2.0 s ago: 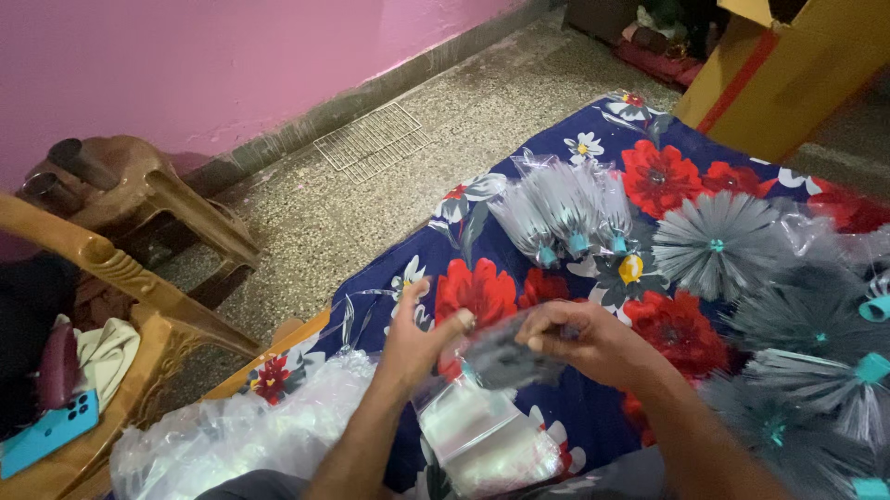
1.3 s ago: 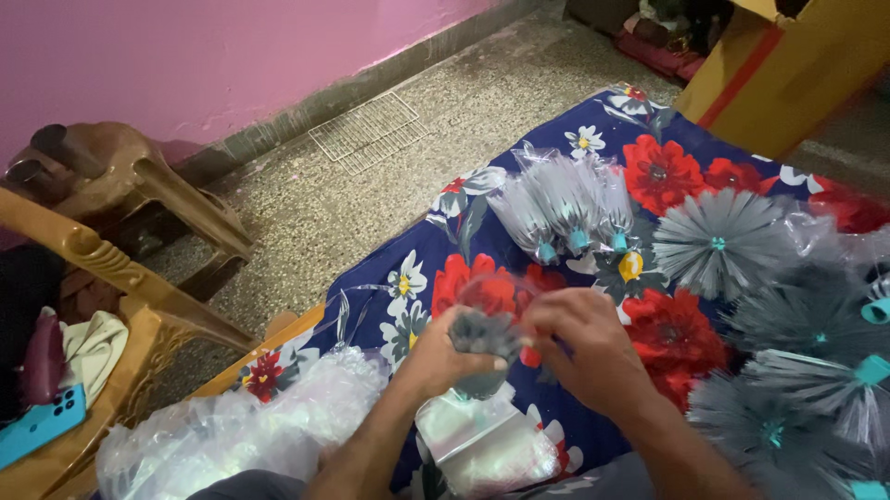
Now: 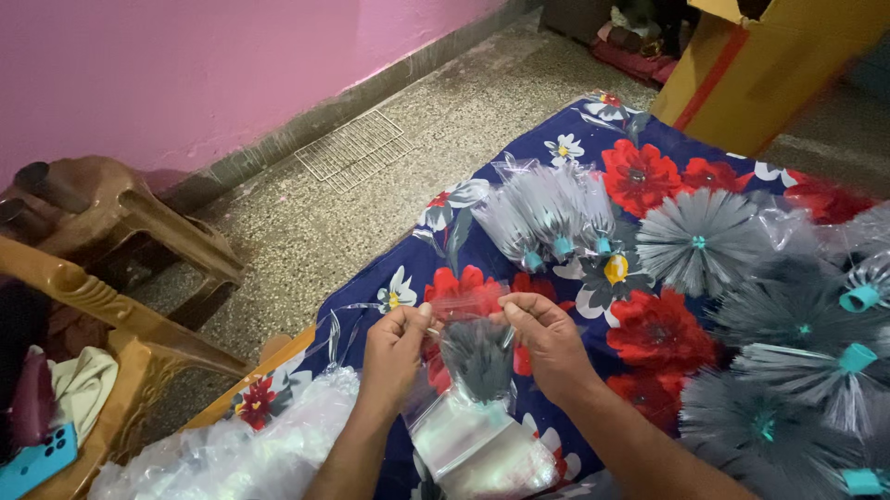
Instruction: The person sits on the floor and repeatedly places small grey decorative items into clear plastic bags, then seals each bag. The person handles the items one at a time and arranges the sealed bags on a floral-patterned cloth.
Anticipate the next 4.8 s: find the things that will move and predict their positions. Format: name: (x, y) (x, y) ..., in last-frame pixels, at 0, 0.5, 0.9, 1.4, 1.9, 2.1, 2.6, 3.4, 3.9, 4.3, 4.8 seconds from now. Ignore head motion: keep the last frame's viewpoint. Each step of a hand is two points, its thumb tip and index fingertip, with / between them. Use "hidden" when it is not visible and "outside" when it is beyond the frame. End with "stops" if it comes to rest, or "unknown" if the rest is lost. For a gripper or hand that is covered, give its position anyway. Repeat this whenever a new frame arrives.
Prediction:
grey bristle brush head in clear plastic bag: (476, 351) (474, 354) (468, 353) (465, 353) (478, 363) (481, 366) (480, 372) (474, 368) (477, 371) (475, 376) (474, 378)
left hand: (426, 307)/(437, 324) (420, 320)/(416, 308) (419, 326)/(413, 303) (412, 316)/(407, 304) (465, 336)/(467, 318) (472, 344)/(476, 322) (469, 350)/(473, 327) (462, 337)/(457, 325) (467, 343)/(469, 328) (465, 340)/(463, 332) (471, 341)/(457, 334)
right hand: (513, 310)/(503, 305) (513, 310)/(503, 313) (509, 315)/(499, 314) (507, 316)/(497, 316) (495, 328)/(486, 326) (488, 338)/(479, 333) (480, 348)/(476, 339) (488, 340)/(477, 335) (486, 345)/(477, 339) (482, 352)/(473, 342) (482, 352)/(471, 344)

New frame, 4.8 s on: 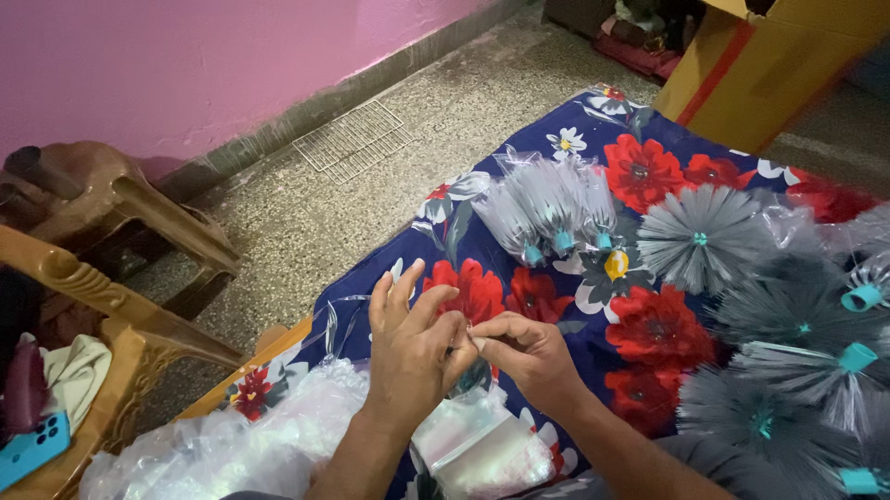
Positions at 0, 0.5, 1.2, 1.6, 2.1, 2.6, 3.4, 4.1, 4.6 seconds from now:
grey bristle brush head in clear plastic bag: (474, 374) (472, 369) (461, 355) (464, 351) (459, 348) (464, 339) (471, 339) stops
thin clear adhesive backing strip: hidden hidden (428, 307) (414, 302) (366, 291) (296, 277) hidden hidden hidden
left hand: (472, 337)/(457, 328) (467, 336)/(457, 326) (405, 301)/(407, 298) (376, 292)/(380, 292) (310, 274)/(315, 274) (254, 266)/(257, 263) (299, 351)/(297, 352) (332, 325)/(321, 321) (442, 332)/(439, 318)
right hand: (482, 347)/(471, 339) (483, 340)/(474, 335) (499, 325)/(491, 324) (500, 318)/(495, 316) (505, 316)/(501, 315) (516, 306)/(512, 306) (524, 303)/(517, 301) stops

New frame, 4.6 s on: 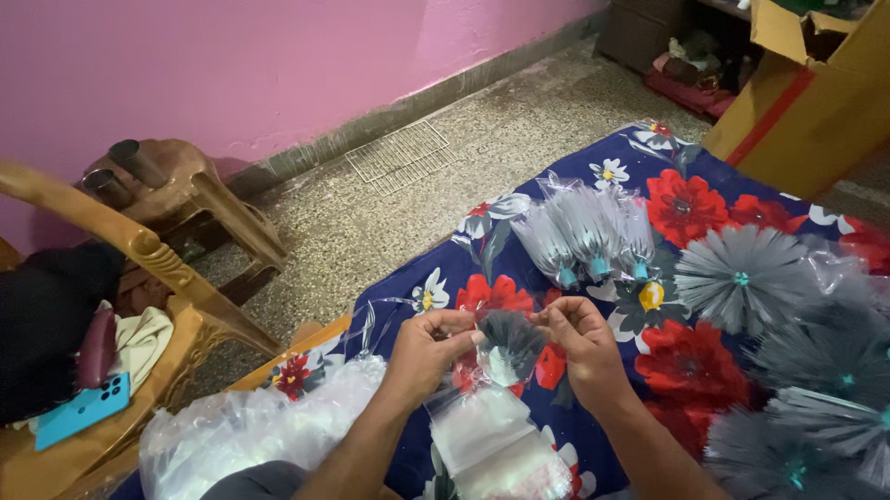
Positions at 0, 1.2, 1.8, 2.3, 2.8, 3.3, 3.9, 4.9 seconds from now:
left hand: (477, 337)/(475, 324) (478, 321)/(479, 320) (467, 312)/(465, 312) (463, 313)/(470, 309) (463, 315)/(466, 314) (462, 316)/(470, 319) (456, 316)/(468, 322) (471, 322)/(445, 327)
right hand: (556, 313)/(550, 313) (551, 315)/(547, 312) (557, 312)/(555, 306) (559, 315)/(552, 303) (566, 319)/(562, 313) (571, 321)/(560, 318) (554, 321)/(555, 316) (535, 335)/(538, 326)

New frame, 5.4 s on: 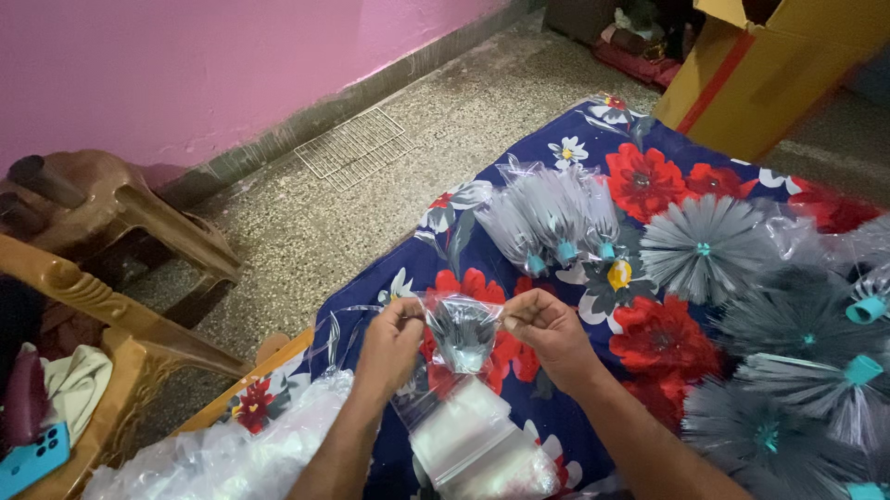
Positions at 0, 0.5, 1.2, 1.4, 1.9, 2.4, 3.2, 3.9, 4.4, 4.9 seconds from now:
grey bristle brush head in clear plastic bag: (463, 332) (456, 333) (464, 316) (470, 313) (456, 333) (456, 323) (460, 296) (486, 266) (493, 262) (513, 286)
empty clear plastic bag: hidden hidden hidden hidden hidden hidden hidden (463, 408) (458, 402) (475, 349)
left hand: (419, 317)/(426, 308) (503, 364)/(430, 307) (484, 351)/(459, 300) (481, 347)/(466, 302) (445, 309)/(420, 273) (466, 318)/(467, 293) (449, 307)/(453, 307) (449, 419)/(422, 374) (433, 380)/(426, 376) (454, 347)/(459, 346)
right hand: (509, 321)/(509, 312) (500, 332)/(505, 322) (486, 365)/(489, 302) (478, 379)/(475, 316) (468, 391)/(466, 316) (456, 381)/(483, 306) (473, 349)/(487, 302) (500, 321)/(492, 286) (497, 322)/(502, 284) (516, 391)/(510, 341)

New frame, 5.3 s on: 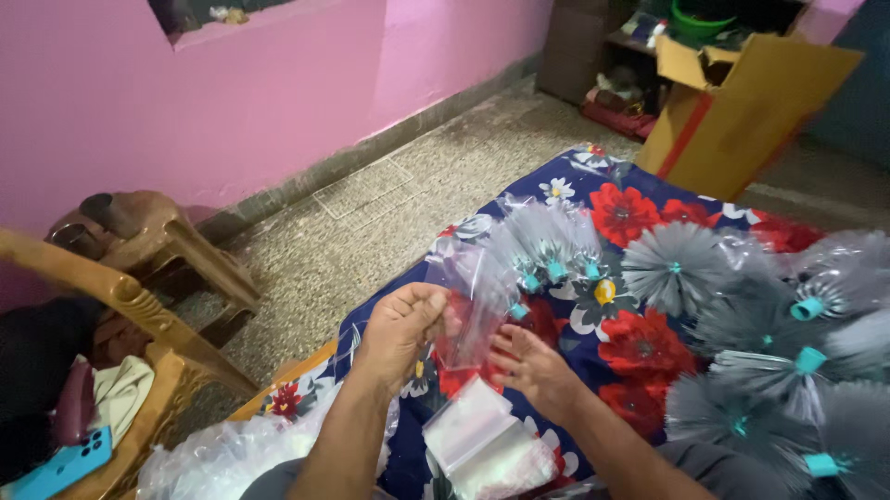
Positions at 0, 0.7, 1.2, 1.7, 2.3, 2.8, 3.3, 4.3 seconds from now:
empty clear plastic bag: (470, 308) (470, 317) (440, 344) (438, 370) (466, 356) (480, 368) (471, 339) (462, 349)
left hand: (438, 296)/(445, 299) (432, 310)/(448, 306) (389, 349)/(385, 360) (390, 366)/(357, 340) (463, 360)/(463, 343) (486, 377)/(483, 355) (465, 370)/(480, 360) (466, 383)/(473, 376)
right hand: (525, 333)/(502, 327) (517, 331)/(477, 325) (515, 332)/(514, 323) (507, 336)/(503, 334) (487, 358)/(488, 352) (493, 352)/(491, 346) (490, 361)/(489, 352) (501, 339)/(488, 334)

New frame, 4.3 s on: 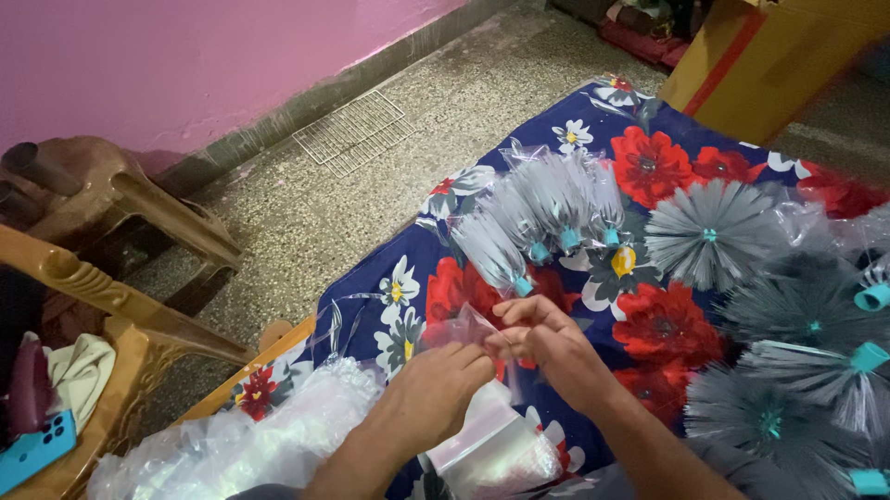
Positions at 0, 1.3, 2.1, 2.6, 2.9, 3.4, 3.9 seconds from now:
empty clear plastic bag: (469, 343) (470, 356) (480, 357) (482, 353) (478, 340) (490, 352) (484, 341)
left hand: (472, 389)/(481, 381) (463, 383)/(466, 382) (470, 382)/(469, 380) (473, 397)/(470, 371) (474, 387)/(466, 373) (483, 391)/(483, 387) (486, 417)/(465, 291)
right hand: (519, 331)/(503, 322) (500, 344)/(493, 328) (507, 345)/(505, 322) (508, 332)/(516, 313) (504, 369)/(480, 350) (507, 414)/(486, 392) (498, 376)/(467, 338)

